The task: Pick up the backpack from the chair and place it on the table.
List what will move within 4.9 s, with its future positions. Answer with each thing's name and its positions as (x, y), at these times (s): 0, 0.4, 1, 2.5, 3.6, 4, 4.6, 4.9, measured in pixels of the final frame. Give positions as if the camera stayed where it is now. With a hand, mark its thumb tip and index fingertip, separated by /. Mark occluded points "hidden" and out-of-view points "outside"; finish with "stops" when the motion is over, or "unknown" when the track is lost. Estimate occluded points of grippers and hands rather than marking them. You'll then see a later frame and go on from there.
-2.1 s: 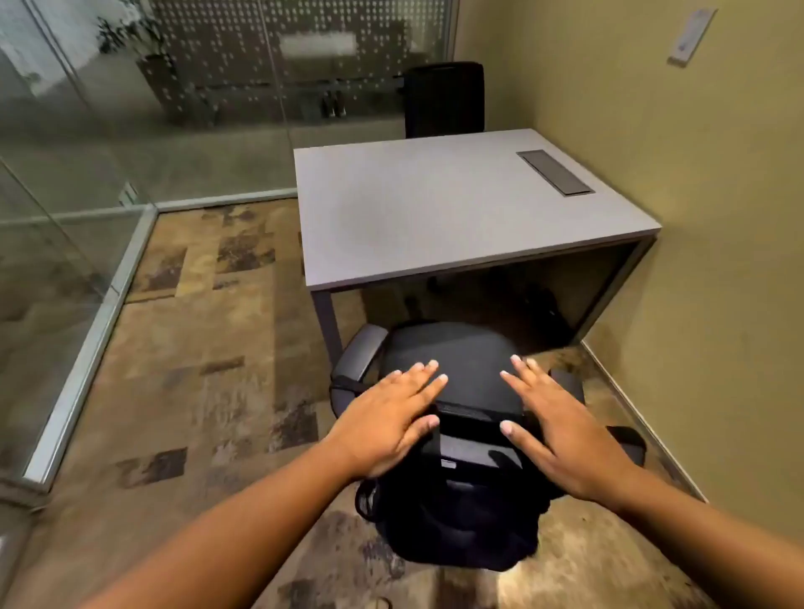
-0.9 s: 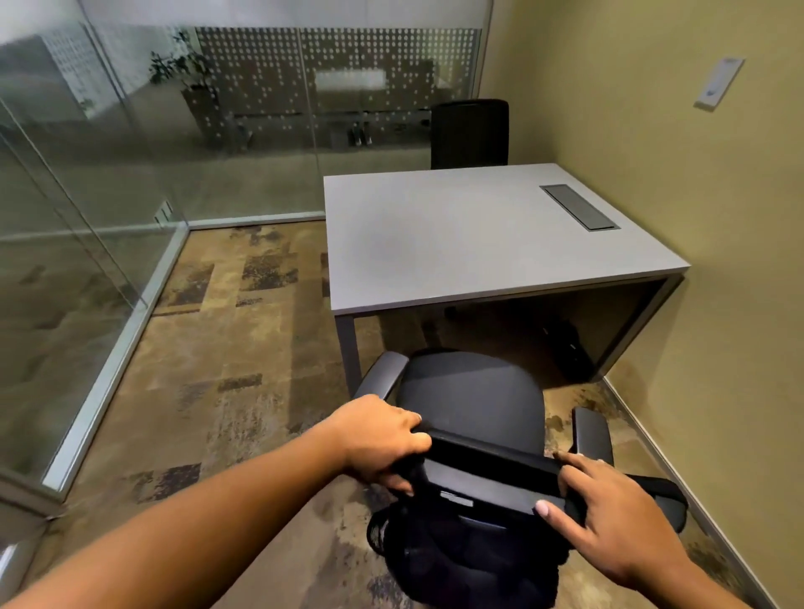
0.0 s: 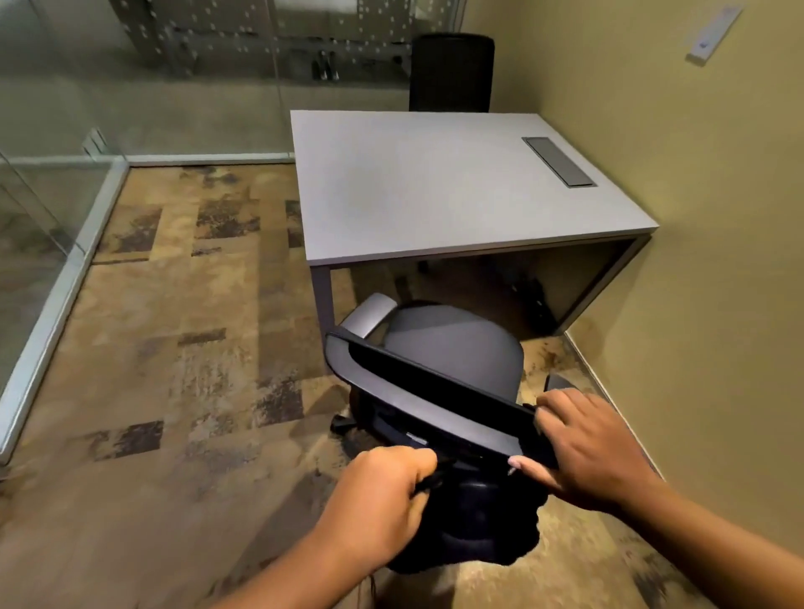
black backpack: (467, 517) (567, 542) outside outside outside (766, 97) (690, 95) (688, 102)
black office chair with armrests: (446, 389) (462, 375) stops
left hand: (412, 490)/(404, 481) (550, 499)/(539, 491) outside outside (712, 111)/(747, 83) (685, 77)/(712, 51) (650, 60)/(672, 44) (666, 85)/(662, 56)
right hand: (510, 453)/(549, 427) (655, 459)/(660, 433) (795, 509)/(776, 479) outside outside (781, 86)/(772, 61) (732, 81)/(718, 56) (712, 94)/(720, 68)

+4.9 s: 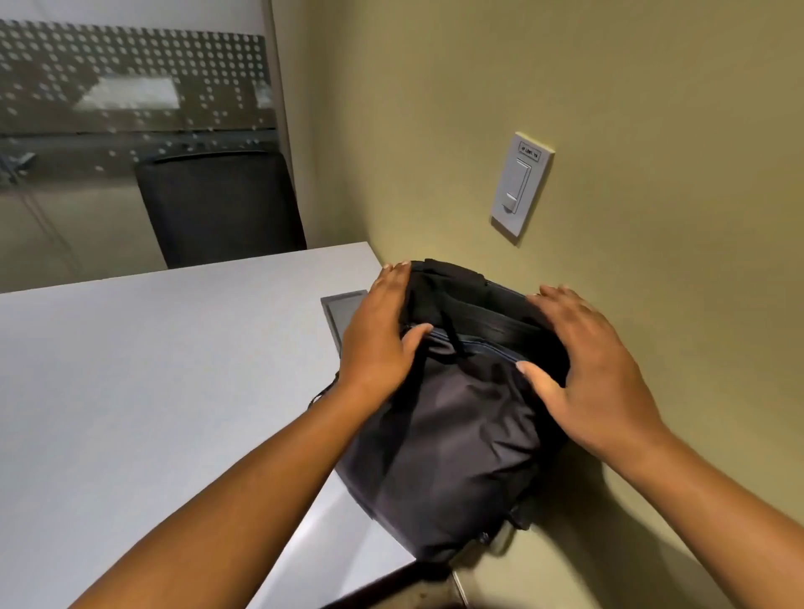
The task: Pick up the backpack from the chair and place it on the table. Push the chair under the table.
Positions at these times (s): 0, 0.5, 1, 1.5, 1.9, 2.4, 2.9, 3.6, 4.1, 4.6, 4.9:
black backpack: (452, 414) (461, 389) (468, 373) (473, 365) (473, 361) (469, 355) (469, 361) (456, 367) stops
left hand: (430, 318)/(407, 259) (435, 496)/(384, 461) (429, 463)/(385, 435) (423, 447)/(384, 414) (423, 440)/(382, 406) (419, 435)/(379, 400) (386, 461)/(361, 412) outside outside unknown
right hand: (522, 362)/(527, 303) (481, 458)/(476, 425) (480, 438)/(476, 408) (475, 426)/(472, 398) (474, 425)/(466, 392) (468, 417)/(459, 384) (463, 432)/(453, 392) outside/(467, 587) outside outside unknown

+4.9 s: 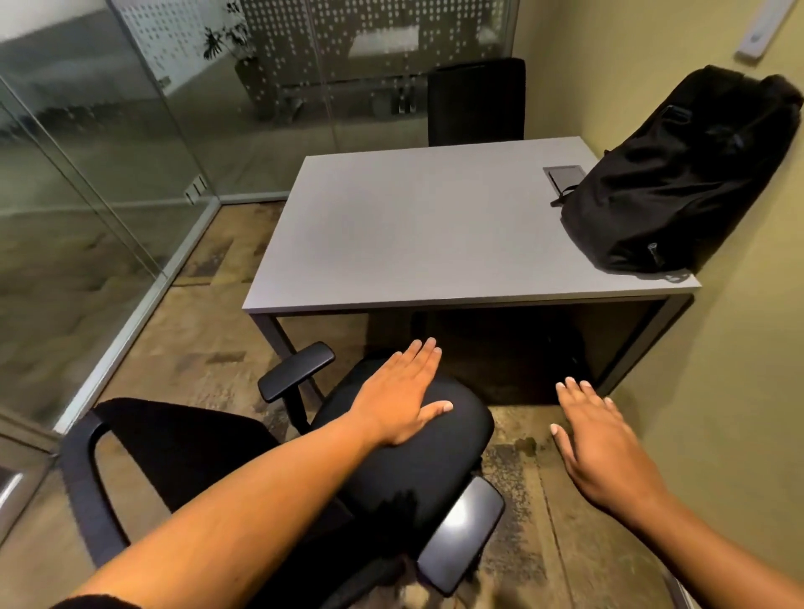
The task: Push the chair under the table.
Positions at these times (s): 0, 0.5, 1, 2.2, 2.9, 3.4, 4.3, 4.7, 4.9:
black office chair with armrests: (345, 483) (345, 483) (345, 483) (367, 466) (394, 452) (422, 446) (428, 446) (430, 442) (429, 436)
left hand: (450, 400)/(438, 344) (339, 476)/(330, 401) (143, 473)/(160, 399) (107, 454)/(147, 425) (187, 463)/(211, 437) (270, 486)/(276, 446) (329, 516)/(327, 472) (329, 494)/(328, 463) (327, 478)/(325, 450)
right hand: (551, 425)/(560, 381) (490, 506)/(494, 451) (287, 535)/(322, 476) (142, 598)/(208, 534) (293, 556)/(334, 509) (428, 540)/(438, 495) (507, 516)/(496, 473) (508, 505)/(494, 469) (501, 496)/(489, 461)

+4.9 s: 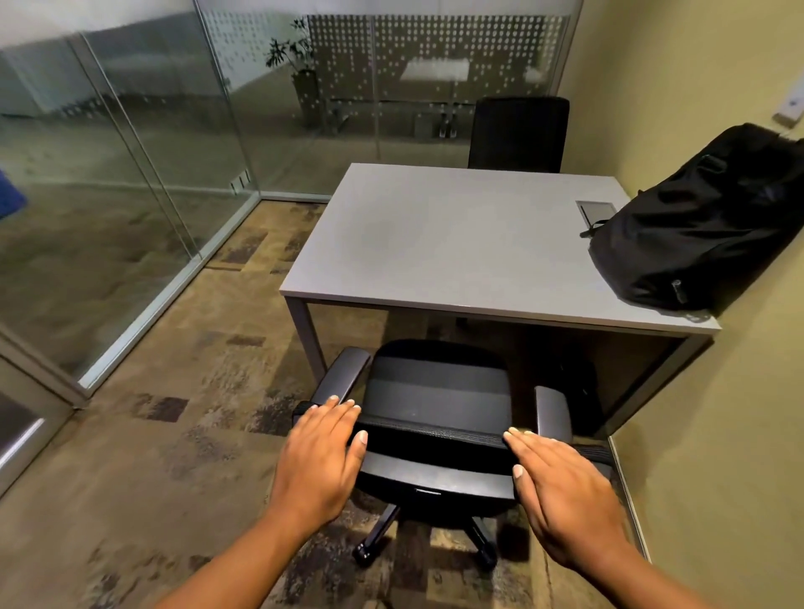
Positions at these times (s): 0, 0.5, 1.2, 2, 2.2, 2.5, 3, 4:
black office chair with armrests: (437, 437) (446, 385) (463, 323) (492, 307) (491, 303) (492, 299) (493, 294) (490, 293)
left hand: (363, 429)/(358, 411) (383, 366)/(379, 352) (419, 290)/(412, 284) (440, 270)/(427, 268) (442, 266)/(430, 265) (444, 262)/(433, 261) (446, 257)/(435, 255) (445, 257)/(434, 254)
right hand: (518, 468)/(507, 441) (516, 403)/(510, 383) (527, 313)/(529, 307) (546, 286)/(544, 282) (548, 282)/(545, 278) (549, 278)/(545, 273) (549, 270)/(544, 268) (545, 268)/(544, 264)

